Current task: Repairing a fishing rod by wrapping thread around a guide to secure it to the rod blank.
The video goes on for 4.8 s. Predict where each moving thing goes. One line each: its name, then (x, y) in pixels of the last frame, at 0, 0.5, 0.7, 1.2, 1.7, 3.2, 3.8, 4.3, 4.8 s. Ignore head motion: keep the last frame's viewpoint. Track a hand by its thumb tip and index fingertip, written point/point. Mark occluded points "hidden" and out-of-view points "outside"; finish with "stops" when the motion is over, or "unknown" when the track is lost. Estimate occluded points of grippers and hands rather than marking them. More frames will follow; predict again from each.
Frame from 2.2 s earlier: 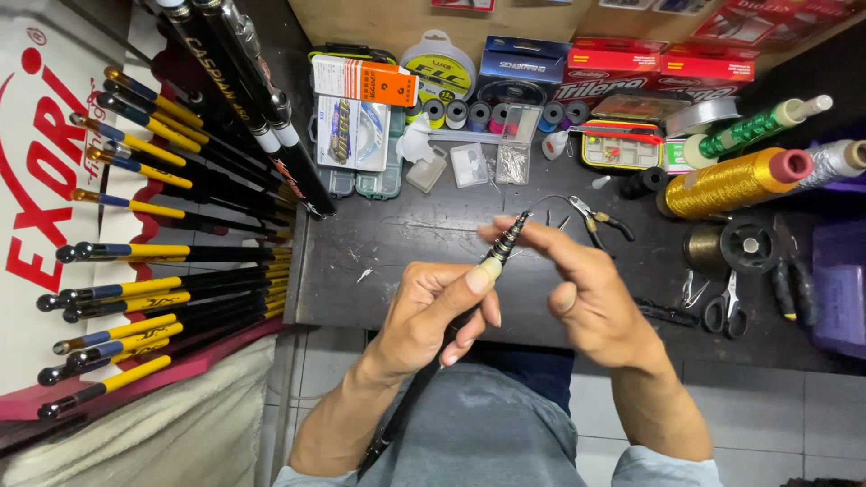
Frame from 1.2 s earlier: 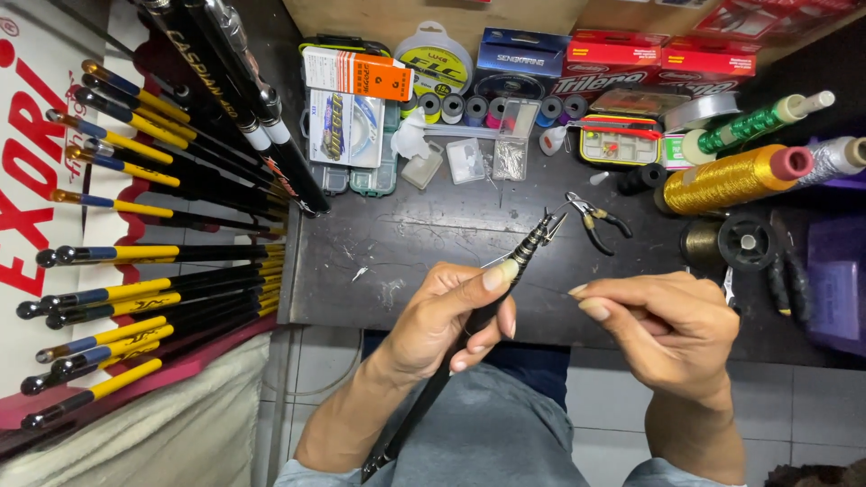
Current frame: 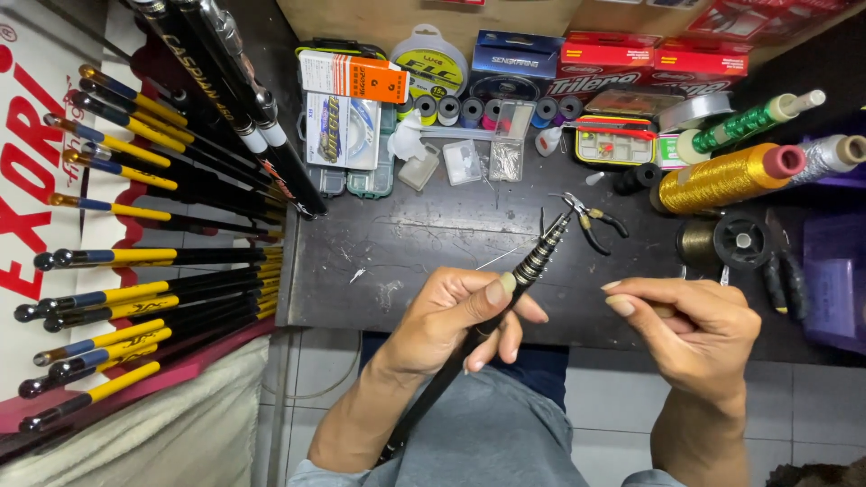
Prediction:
black telescopic fishing rod: (474, 337) (463, 333) (464, 333) (474, 335) (466, 332) (487, 348) (493, 324) (492, 318) (454, 318)
thin wrapping thread: (562, 284) (569, 287) (571, 287) (568, 285) (570, 288) (574, 288) (577, 279) (576, 274) hidden
left hand: (507, 285)/(540, 318) (514, 295)/(509, 292) (513, 300)/(500, 285) (506, 284)/(528, 311) (525, 307)/(495, 285) (541, 317)/(526, 324) (547, 299)/(531, 259) (542, 288)/(537, 257) (492, 273)/(486, 252)
right hand: (612, 293)/(615, 287) (626, 313)/(635, 297) (630, 314)/(642, 299) (615, 303)/(625, 287) (619, 318)/(630, 303) (608, 301)/(617, 290) (609, 292)/(616, 282) (604, 285)/(609, 278) (585, 286)/(571, 226)

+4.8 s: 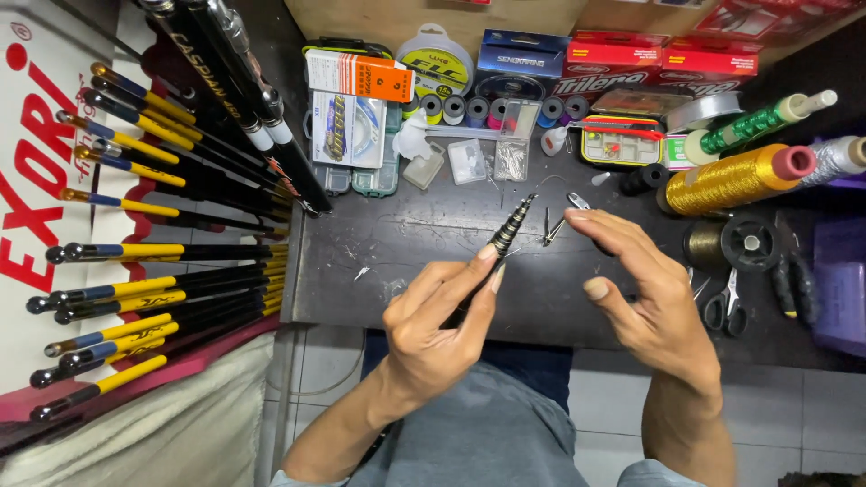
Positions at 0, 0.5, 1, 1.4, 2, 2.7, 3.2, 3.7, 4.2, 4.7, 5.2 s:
black telescopic fishing rod: (456, 318) (443, 322) (444, 328) (432, 314) (431, 301) (420, 297) (393, 283) (409, 282) (425, 299) (467, 312) (473, 315)
left hand: (494, 274)/(489, 253) (478, 282)/(472, 260) (483, 288)/(477, 267) (470, 269)/(461, 249) (468, 255)/(458, 235) (456, 250)/(444, 230) (421, 235)/(413, 212) (447, 233)/(433, 214) (465, 251)/(456, 234) (509, 267)/(501, 246) (512, 264)/(515, 248)
right hand: (588, 288)/(575, 227) (534, 267)/(516, 244) (513, 263)/(507, 263) (572, 318)/(578, 322) (743, 330)/(745, 348) (834, 262)/(824, 284) unknown

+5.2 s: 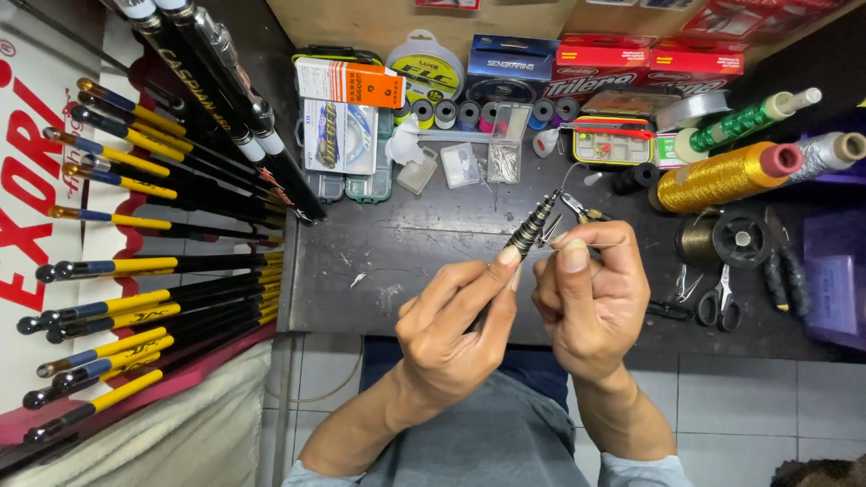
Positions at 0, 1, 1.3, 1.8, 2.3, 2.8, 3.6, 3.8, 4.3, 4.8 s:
black telescopic fishing rod: (471, 322) (483, 327) (489, 340) (481, 336) (491, 338) (495, 346) (504, 338) (500, 338) (492, 331) (482, 331)
thin wrapping thread: (541, 245) (583, 260) (587, 265) hidden hidden hidden hidden hidden hidden hidden
left hand: (508, 269)/(511, 254) (535, 309)/(527, 262) (536, 302)/(543, 242) (536, 306)/(541, 261) (537, 283)/(558, 302) (547, 302)/(537, 306) (570, 292)/(573, 283) (564, 299)/(561, 289) (585, 282)/(580, 268) (571, 267)/(570, 264)
right hand: (573, 251)/(564, 252) (630, 280)/(641, 223) (633, 279)/(644, 225) (637, 277)/(650, 227) (638, 277)/(653, 234) (638, 281)/(652, 241) (635, 280)/(657, 230) (632, 280)/(654, 231) (622, 278)/(640, 232) (611, 274)/(619, 228)

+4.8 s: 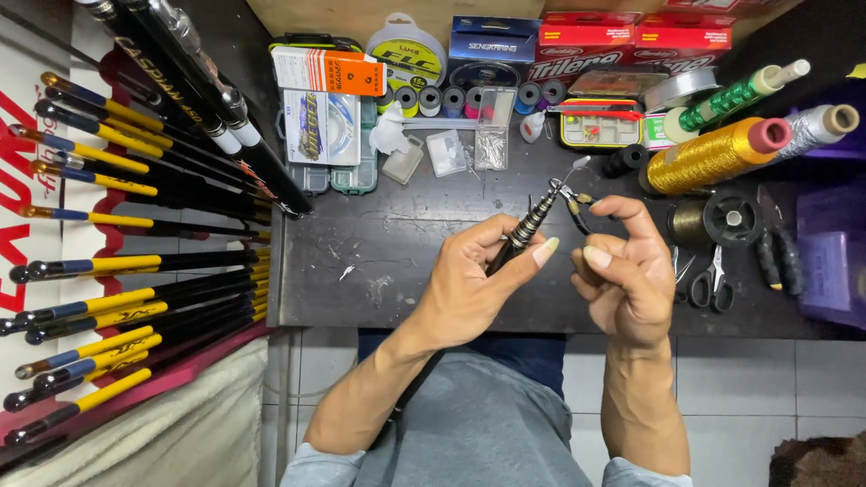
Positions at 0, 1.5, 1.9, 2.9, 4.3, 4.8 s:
black telescopic fishing rod: (460, 318) (464, 319) (463, 322) (465, 322) (423, 310) (411, 312)
silver nail clippers: (530, 208) (590, 282) (582, 277) (571, 280) (555, 271) (549, 276)
left hand: (548, 249)/(548, 247) (547, 258)/(547, 255) (546, 258)/(547, 255) (546, 259)/(549, 254) (491, 241)/(494, 242) (475, 244)/(474, 241)
right hand: (592, 256)/(600, 209) (583, 311)/(637, 280) (569, 301)/(625, 275) (556, 310)/(612, 289) (546, 266)/(560, 259) (701, 446)/(691, 433)

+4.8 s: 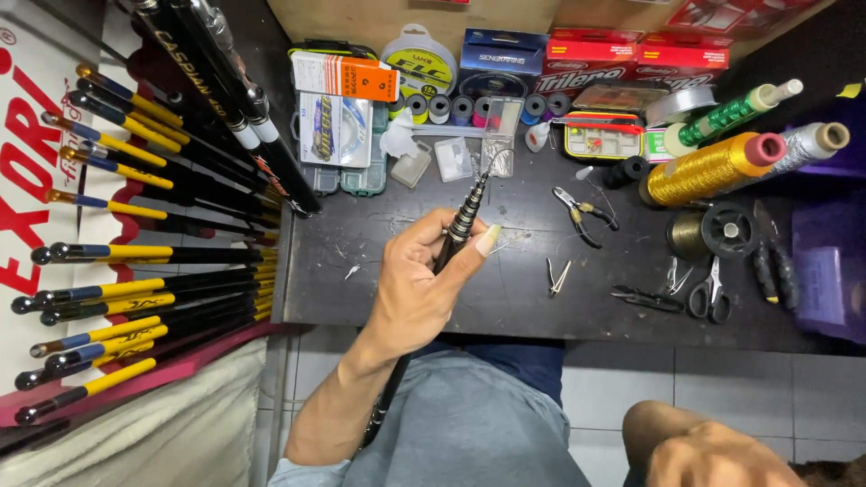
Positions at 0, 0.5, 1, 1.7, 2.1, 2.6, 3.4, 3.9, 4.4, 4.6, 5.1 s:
black telescopic fishing rod: (424, 304) (429, 310) (450, 311) (456, 307) (462, 309) (458, 311) (465, 313) (469, 311) (467, 309) (466, 312) (470, 317)
thin wrapping thread: hidden hidden hidden (549, 251) (560, 252) (567, 247) (576, 251) (581, 250) (584, 246) (583, 246) (585, 254)
left hand: (487, 240)/(487, 238) (501, 244)/(499, 244) (531, 254)/(524, 255) (542, 258)/(530, 249) (531, 268)/(490, 255) (514, 253)/(515, 259) (528, 273)/(506, 261) (514, 246)/(538, 273) (511, 248)/(532, 277) (514, 256)/(534, 269) (515, 251)/(543, 279)

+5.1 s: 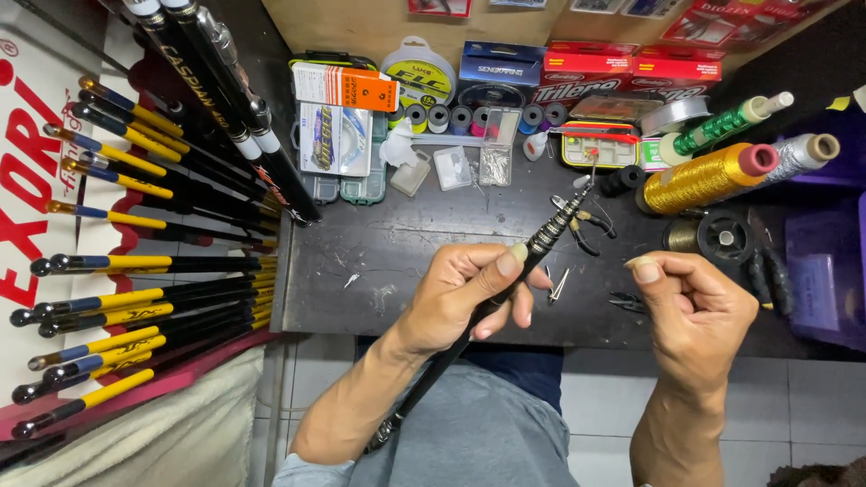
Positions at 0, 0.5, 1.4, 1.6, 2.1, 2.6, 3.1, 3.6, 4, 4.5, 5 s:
thin wrapping thread: (585, 260) (582, 260) (580, 260) (577, 257) (576, 257) (575, 256) (573, 259) (575, 257) (570, 259) (570, 262) (569, 268)
left hand: (517, 258)/(544, 286) (519, 263)/(537, 287) (534, 282)/(509, 287) (513, 259)/(537, 287) (520, 269)/(513, 288) (519, 276)/(505, 281) (527, 289)/(510, 281) (515, 263)/(531, 280) (511, 256)/(536, 291) (519, 268)/(531, 293) (534, 289)/(514, 292)
right hand: (642, 260)/(638, 263) (646, 258)/(642, 261) (636, 258)/(632, 261) (637, 254)/(632, 260) (631, 255)/(627, 257) (633, 255)/(630, 258) (623, 257)/(621, 260) (629, 256)/(627, 259) (620, 257)/(618, 260) (615, 260)/(613, 263) (613, 262)/(607, 268)

